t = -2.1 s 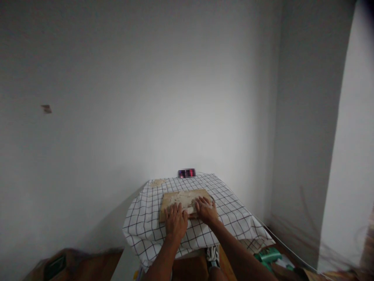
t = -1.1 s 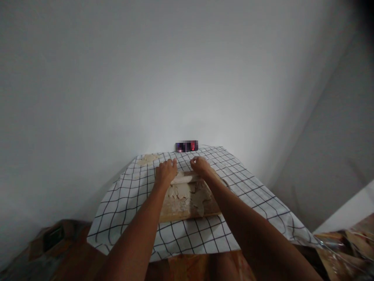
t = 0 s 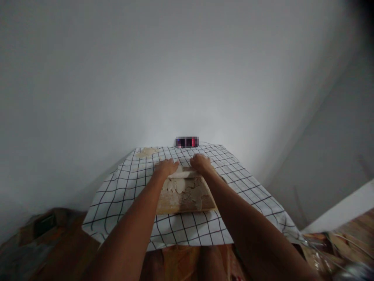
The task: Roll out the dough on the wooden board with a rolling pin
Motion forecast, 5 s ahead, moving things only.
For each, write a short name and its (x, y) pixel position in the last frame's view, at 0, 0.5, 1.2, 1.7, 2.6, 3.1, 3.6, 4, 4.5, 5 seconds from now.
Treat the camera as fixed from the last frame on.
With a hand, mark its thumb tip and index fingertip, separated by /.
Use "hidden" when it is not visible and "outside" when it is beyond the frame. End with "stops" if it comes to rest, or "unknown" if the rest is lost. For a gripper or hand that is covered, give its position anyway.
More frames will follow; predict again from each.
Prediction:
wooden rolling pin: (184, 174) (184, 185) (183, 202) (182, 195) (184, 169) (184, 167) (186, 170) (189, 180) (184, 195) (184, 196)
right hand: (193, 160)/(194, 161) (195, 176)/(193, 176) (197, 201)/(196, 189) (194, 191)/(191, 187) unknown

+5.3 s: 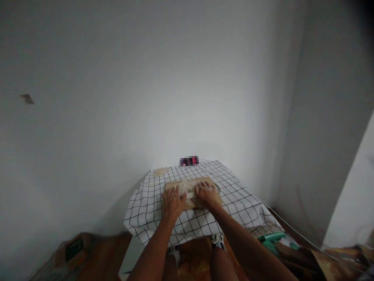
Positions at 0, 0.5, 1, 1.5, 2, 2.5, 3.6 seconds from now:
wooden rolling pin: (190, 195) (190, 187) (189, 183) (189, 182) (190, 184) (191, 191) (188, 197)
left hand: (185, 194)/(180, 187) (183, 180)/(182, 183) (184, 173)/(180, 177) (185, 173)/(181, 176) (184, 178)/(182, 180) (187, 190)/(184, 186) (187, 199)/(182, 192)
right hand: (197, 187)/(197, 188) (195, 176)/(197, 179) (193, 173)/(196, 175) (194, 172)/(196, 173) (195, 178)/(196, 179) (197, 189)/(196, 190) (196, 190)/(194, 189)

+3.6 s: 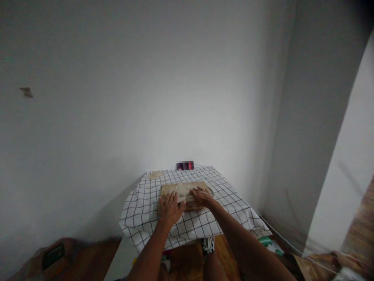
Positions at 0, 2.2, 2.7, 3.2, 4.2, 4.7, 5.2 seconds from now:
wooden rolling pin: (184, 199) (186, 186) (185, 194) (184, 200) (189, 176) (200, 170) (198, 170)
left hand: (183, 201)/(178, 193) (182, 182)/(180, 182) (187, 195)/(180, 188) (185, 207)/(181, 198) (169, 190)/(169, 190) (177, 190)/(170, 191) (178, 193)/(173, 191)

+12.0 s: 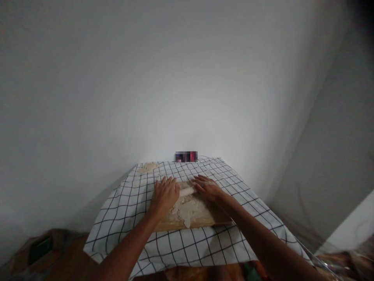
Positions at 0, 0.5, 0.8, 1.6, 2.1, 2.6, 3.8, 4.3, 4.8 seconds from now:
wooden rolling pin: (186, 191) (184, 187) (185, 188) (194, 210) (191, 203) (194, 207) (189, 197) (191, 201) (193, 210)
left hand: (177, 187)/(178, 182) (174, 178)/(173, 180) (176, 183)/(175, 182) (184, 210)/(184, 201) (183, 196)/(181, 187) (184, 202)/(181, 192) (181, 183)/(177, 181) (180, 192)/(177, 182) (183, 208)/(180, 197)
right hand: (194, 185)/(190, 182) (190, 175)/(190, 179) (194, 180)/(193, 185) (204, 200)/(202, 202) (201, 190)/(200, 194) (204, 197)/(203, 199) (197, 182)/(197, 185) (200, 189)/(199, 192) unknown

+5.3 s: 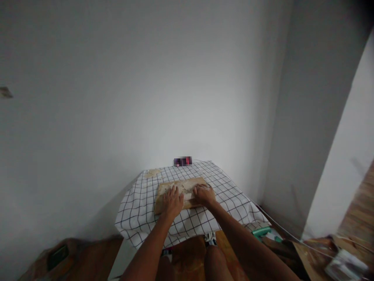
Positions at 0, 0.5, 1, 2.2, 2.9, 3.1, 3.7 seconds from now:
wooden rolling pin: (188, 197) (187, 189) (186, 188) (189, 198) (187, 191) (187, 190) (187, 193)
right hand: (195, 189)/(195, 193) (192, 178)/(194, 181) unknown

